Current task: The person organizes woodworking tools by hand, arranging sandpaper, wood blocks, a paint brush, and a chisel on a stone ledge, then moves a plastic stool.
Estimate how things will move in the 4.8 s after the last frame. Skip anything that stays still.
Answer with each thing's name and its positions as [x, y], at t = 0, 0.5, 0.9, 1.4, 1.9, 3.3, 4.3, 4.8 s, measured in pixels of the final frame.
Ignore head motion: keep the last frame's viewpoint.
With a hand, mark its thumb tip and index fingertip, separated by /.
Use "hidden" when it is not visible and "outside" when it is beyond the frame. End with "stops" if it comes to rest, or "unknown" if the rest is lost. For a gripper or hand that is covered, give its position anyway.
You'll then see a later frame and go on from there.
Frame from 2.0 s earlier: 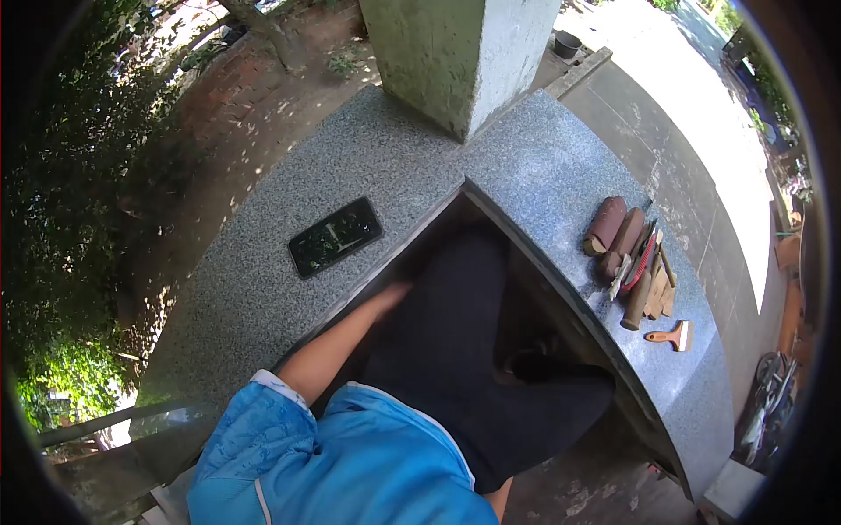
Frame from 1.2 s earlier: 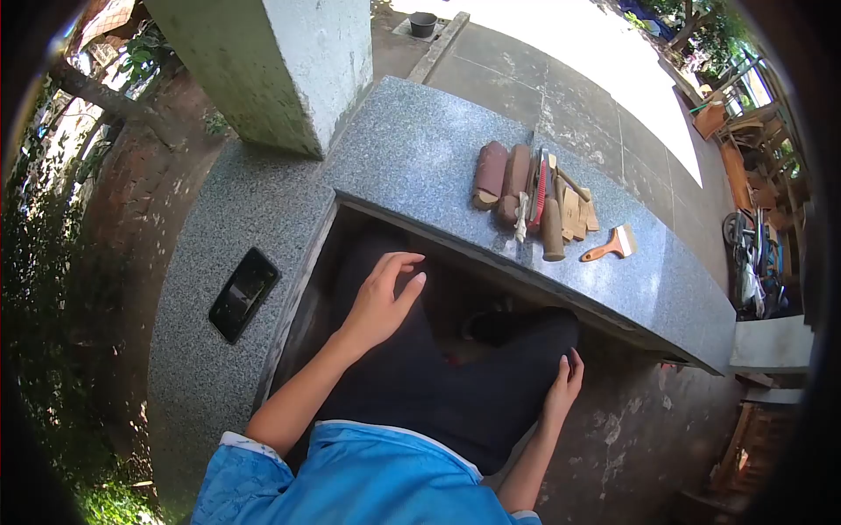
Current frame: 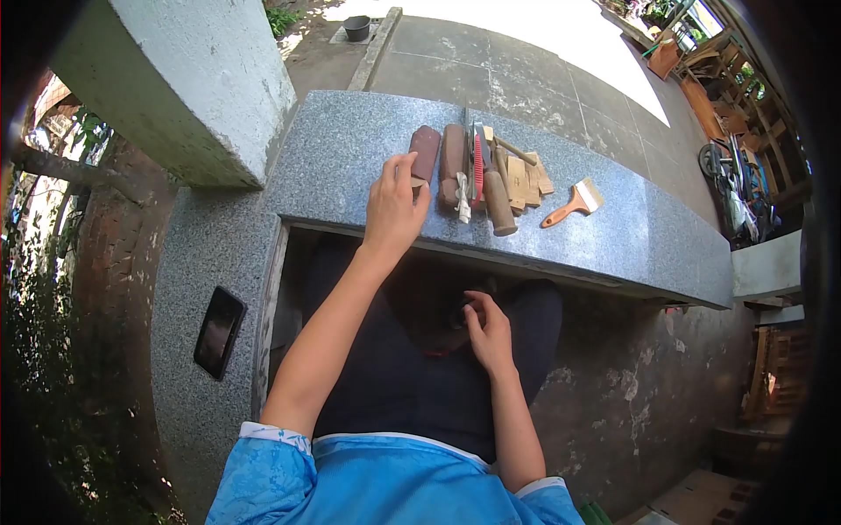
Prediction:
maroon sandpaper-wrapped block: [423, 154] [419, 154] [413, 180] [588, 282] [632, 242] stops
large wooden-handled chisel: [495, 192] [495, 192] [495, 192] [495, 192] [495, 192] [535, 193] [609, 247] [609, 247]
left hand: [425, 187]/[412, 154] [419, 184]/[401, 150] [411, 220]/[383, 186] [518, 337]/[514, 284] [466, 334]/[462, 299] [442, 305]/[441, 281] [452, 311]/[451, 294] [431, 314]/[432, 294]
right hand: [469, 308]/[470, 294] [467, 310]/[468, 297] [473, 307]/[473, 290] [581, 290]/[583, 282] [631, 246]/[639, 244] [551, 235]/[543, 219] [525, 278]/[529, 260] [466, 196]/[480, 190]

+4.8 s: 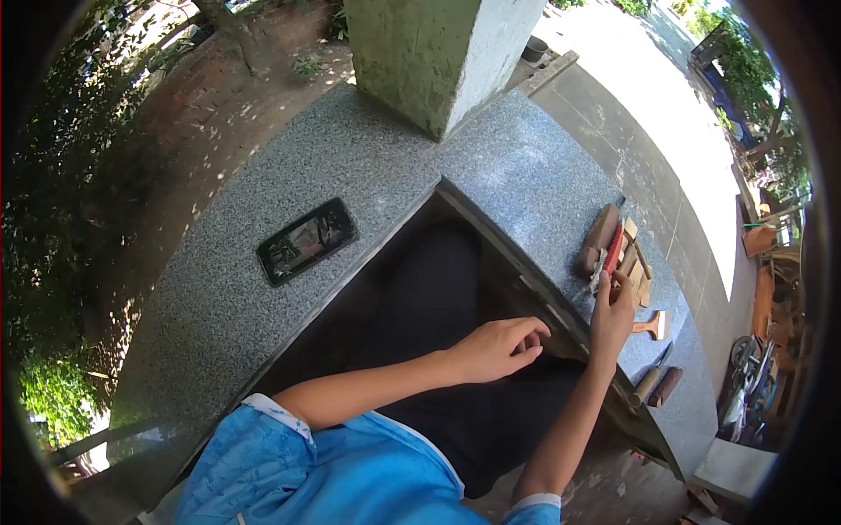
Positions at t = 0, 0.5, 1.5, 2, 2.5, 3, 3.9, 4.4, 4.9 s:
red utility knife: [612, 252] [628, 255] [644, 366] stops
saw blade with white wrapped handle: [605, 253] [605, 253] [605, 253] [608, 248] [640, 287] [637, 369] [635, 359] [639, 357] [646, 350]
dark brown wooden mallet: [597, 239] [597, 239] [597, 239] [597, 239] [597, 239] [597, 239] [601, 237] [576, 233] [574, 232]
left hand: [537, 352]/[544, 336] [537, 349]/[542, 334] [546, 365]/[551, 349] [530, 358]/[536, 342] [539, 356]/[544, 342] [591, 295]/[597, 253] [585, 274]/[596, 240] [563, 273]/[572, 235] [561, 272]/[569, 235]
right hand: [607, 274]/[613, 274] [625, 284]/[616, 279] [618, 350]/[632, 347] [604, 280]/[587, 275] [618, 340]/[612, 332] [612, 401]/[607, 398] [601, 393]/[596, 390] [606, 394]/[602, 393] [622, 377]/[616, 373]

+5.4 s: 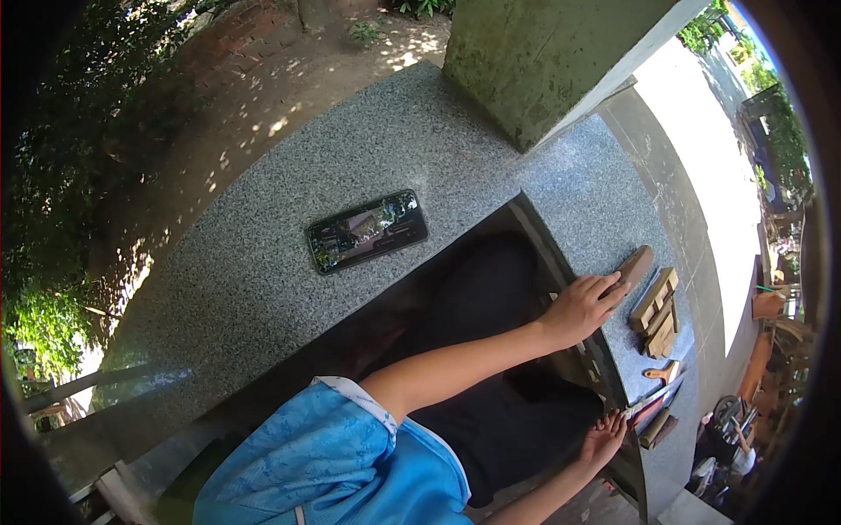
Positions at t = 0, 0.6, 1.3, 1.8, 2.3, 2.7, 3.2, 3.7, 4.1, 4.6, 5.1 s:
pile of light wood blocks: [657, 315] [657, 315] [657, 315] [657, 315] [657, 315] [657, 315] [655, 301] [651, 293] [651, 294] [647, 298] [647, 299]
right hand: [625, 418]/[620, 412] [621, 412]/[617, 397] [606, 406]/[602, 392] [624, 394]/[621, 383] [648, 353]/[669, 351] [666, 313]/[690, 321] [651, 306]/[672, 305] [638, 291]/[661, 291] [640, 295]/[663, 296] [656, 309]/[667, 310] [656, 314]/[673, 320]

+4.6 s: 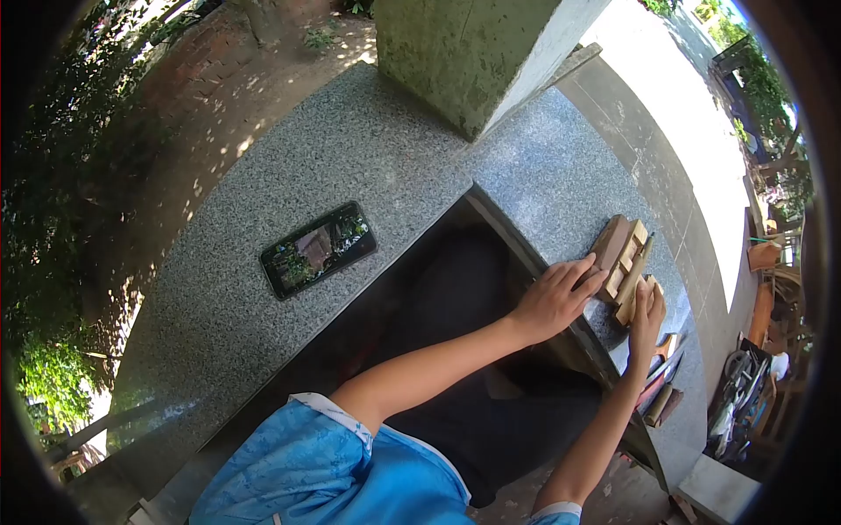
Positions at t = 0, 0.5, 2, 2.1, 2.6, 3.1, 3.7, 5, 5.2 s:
dark brown wooden mallet: [607, 249] [607, 249] [646, 308] [646, 317] [645, 330] [645, 318] [641, 325] stops
thin carving chisel: [645, 253] [645, 253] [645, 253] [645, 253] [630, 189] [688, 240] [647, 334] [625, 312] [625, 312]
pile of light wood blocks: [632, 274] [632, 275] [599, 252] stops
right hand: [643, 286]/[655, 284] [643, 290]/[664, 294] [640, 334]/[625, 310] [635, 340]/[627, 324] [642, 345]/[641, 337] [639, 336]/[655, 335] [633, 352]/[617, 345] [603, 358]/[622, 342] [601, 357]/[623, 340]

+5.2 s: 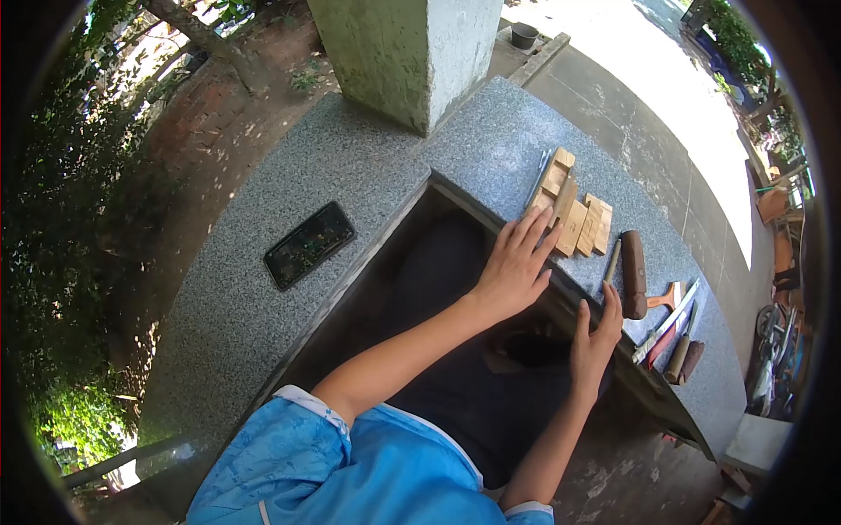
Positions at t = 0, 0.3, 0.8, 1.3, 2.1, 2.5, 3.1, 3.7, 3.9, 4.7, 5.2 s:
thin carving chisel: hidden hidden [559, 205] [581, 210] [594, 309] [597, 323] [582, 315] [591, 317] [588, 315] [609, 291] [603, 285]
left hand: [549, 273]/[560, 225] [547, 273]/[560, 226] [550, 269]/[557, 223] [589, 302]/[591, 240] [563, 329]/[588, 289] [555, 332]/[584, 291] [557, 327]/[584, 288] [554, 338]/[582, 288] [556, 339]/[579, 286] [551, 328]/[574, 283] [561, 319]/[578, 290]

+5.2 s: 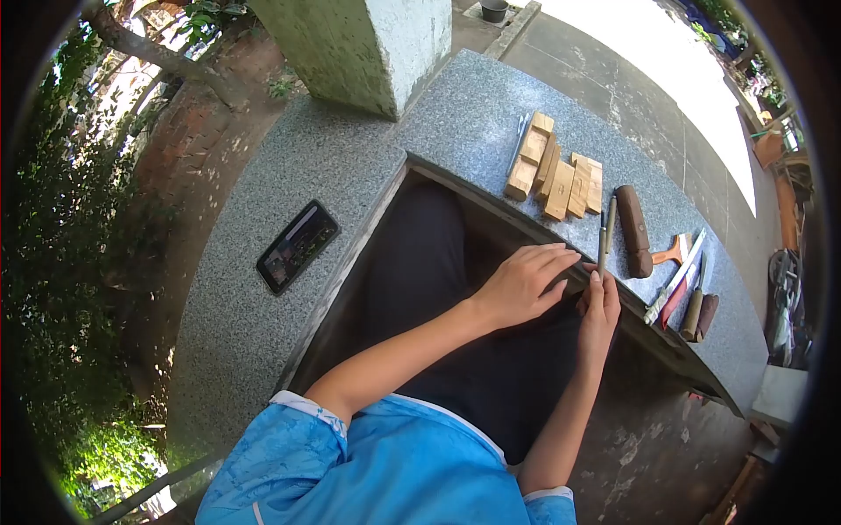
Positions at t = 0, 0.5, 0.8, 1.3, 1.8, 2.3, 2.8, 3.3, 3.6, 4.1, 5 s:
thin carving chisel: [611, 223] [611, 223] [611, 223] [611, 223] [611, 223] [611, 223] [609, 227] [676, 305] [668, 274] [662, 248] [662, 248]
thin carving chisel: [602, 245] [583, 267] [579, 267] [608, 212] stops
left hand: [561, 286]/[574, 254] [550, 229]/[554, 194] [542, 211]/[539, 173] [529, 212]/[535, 169] [528, 213]/[537, 173] stops
right hand: [597, 272]/[584, 267] [581, 292]/[569, 289] [581, 292]/[571, 288] [613, 248]/[627, 233] [636, 266]/[656, 250] [643, 253]/[658, 241] [614, 256]/[619, 262] [671, 328]/[667, 332] [673, 297]/[665, 298] [669, 266]/[671, 260] [669, 298]/[688, 300]

